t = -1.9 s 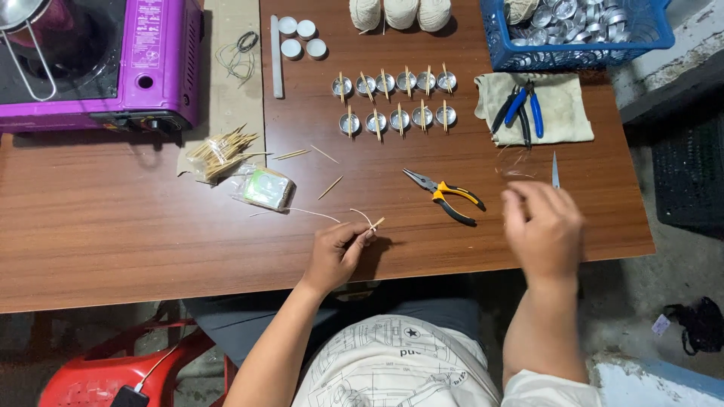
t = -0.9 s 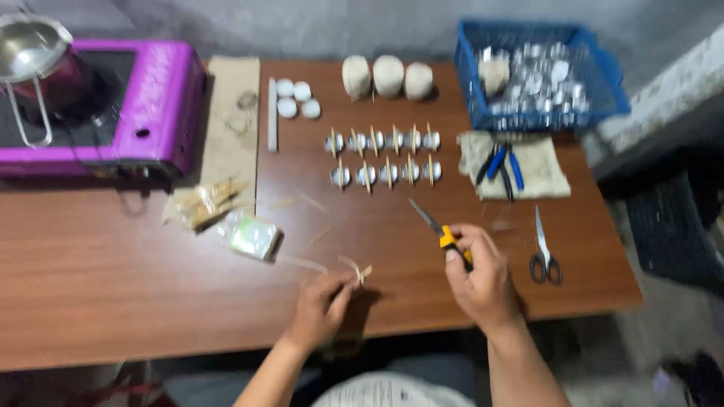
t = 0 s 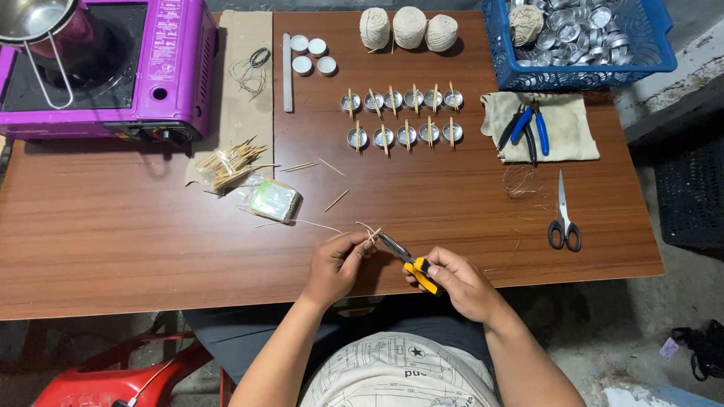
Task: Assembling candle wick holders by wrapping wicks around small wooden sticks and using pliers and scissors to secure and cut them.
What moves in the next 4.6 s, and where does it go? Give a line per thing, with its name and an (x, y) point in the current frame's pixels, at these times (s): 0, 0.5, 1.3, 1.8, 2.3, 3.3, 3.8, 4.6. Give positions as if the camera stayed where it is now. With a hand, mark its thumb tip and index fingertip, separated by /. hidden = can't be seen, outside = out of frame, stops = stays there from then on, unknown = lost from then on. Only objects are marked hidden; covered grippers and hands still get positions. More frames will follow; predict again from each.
yellow and black needle-nose pliers: (419, 266) (417, 268) (418, 269) (417, 287) (414, 298) (414, 281) (412, 281) (400, 283)
small wooden sticks with wick: (372, 235) (371, 238) (373, 238) (375, 260) (373, 271) (373, 252) (371, 251) (364, 252)
left hand: (368, 241)/(376, 242) (368, 241)/(376, 243) (369, 243)/(378, 245) (373, 255)/(377, 261) (377, 264)/(388, 262) (365, 273)/(372, 270) (368, 263)/(370, 257) (363, 266)/(361, 260)
right hand: (427, 265)/(426, 278) (426, 267)/(426, 280) (426, 268)/(424, 280) (430, 282)/(419, 296) (429, 291)/(417, 306) (424, 280)/(417, 289) (422, 279)/(417, 291) (413, 290)/(394, 290)

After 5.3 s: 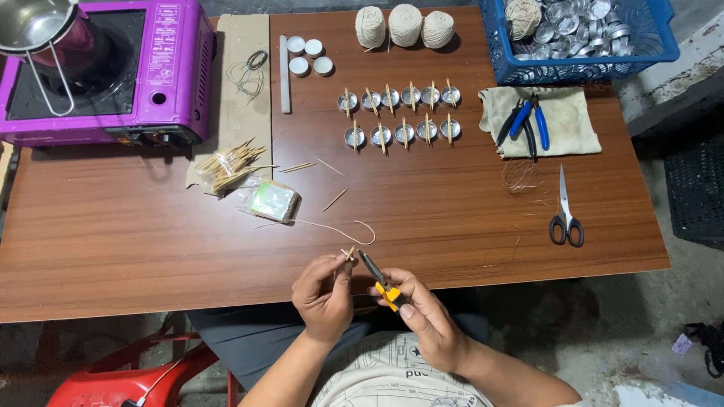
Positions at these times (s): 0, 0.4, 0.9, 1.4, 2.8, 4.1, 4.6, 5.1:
yellow and black needle-nose pliers: (388, 292) (385, 291) (391, 291) (399, 294) (403, 267) (402, 260) (426, 237) (436, 207)
small wooden sticks with wick: (348, 256) (356, 258) (358, 261) (362, 263) (345, 253) (362, 253) (359, 255) (364, 247)
left hand: (349, 264)/(345, 261) (353, 267)/(351, 264) (353, 264)/(354, 262) (340, 261)/(351, 261) (337, 265)/(334, 266) (363, 236)/(357, 228) (364, 236)/(352, 232) (370, 246)/(358, 241)
right hand: (405, 307)/(380, 291) (402, 307)/(383, 303) (404, 302)/(389, 305) (408, 298)/(382, 286) (410, 281)/(399, 254) (405, 273)/(397, 244) (429, 245)/(423, 218) (435, 220)/(435, 196)

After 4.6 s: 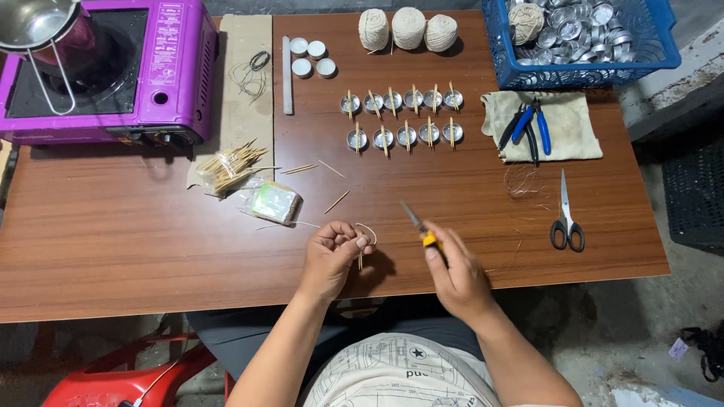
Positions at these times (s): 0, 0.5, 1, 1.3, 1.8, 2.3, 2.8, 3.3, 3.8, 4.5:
yellow and black needle-nose pliers: (429, 239) (439, 209) stops
small wooden sticks with wick: (361, 256) (366, 248) (373, 245) (375, 251) (361, 247) (361, 240) (366, 236) (381, 240) (377, 243) (376, 243)
left hand: (366, 237)/(354, 233) (372, 247)/(360, 242) (376, 253)/(368, 248) (377, 254)/(367, 249) (358, 235)/(355, 223) (346, 227)/(341, 221) (356, 230)/(350, 225) (376, 245)/(381, 238) (368, 247)/(372, 246) (363, 244)/(367, 248)
right hand: (431, 247)/(425, 220) (437, 221)/(437, 198) (381, 252)/(374, 245) (383, 247)/(380, 249) (384, 242)/(380, 247) (378, 244)/(376, 244) (378, 240)/(376, 239) (391, 238)/(386, 239) stops

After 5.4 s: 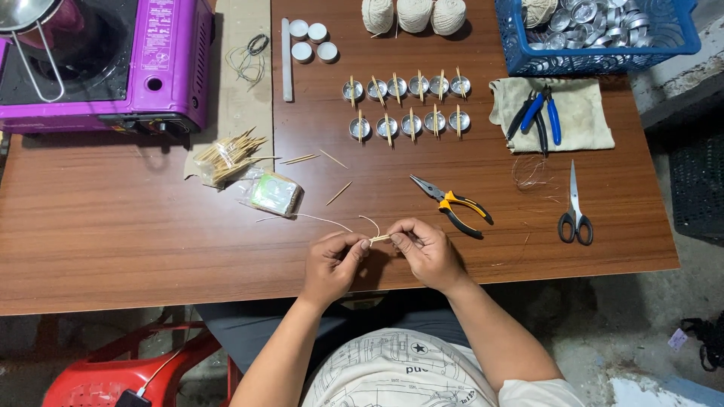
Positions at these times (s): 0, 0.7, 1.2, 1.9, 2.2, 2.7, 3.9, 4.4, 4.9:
left hand: (367, 240)/(370, 241) (364, 237)/(368, 240) (367, 236)/(370, 237) (367, 237)/(371, 241) (367, 239)/(370, 245) (365, 239)/(368, 245) (374, 249)/(376, 253) stops
right hand: (392, 234)/(388, 237) (389, 230)/(387, 234) (387, 234)/(387, 236) (386, 233)/(390, 232) (387, 236)/(386, 239) (385, 244)/(385, 230) stops

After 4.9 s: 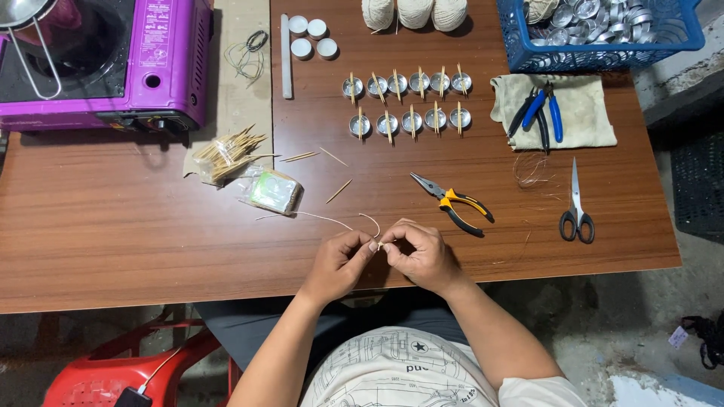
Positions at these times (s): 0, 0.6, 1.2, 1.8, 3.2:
left hand: (375, 244)/(375, 255) (368, 243)/(375, 244) (370, 243)/(375, 243) (371, 245)/(376, 247) (370, 242)/(372, 240)

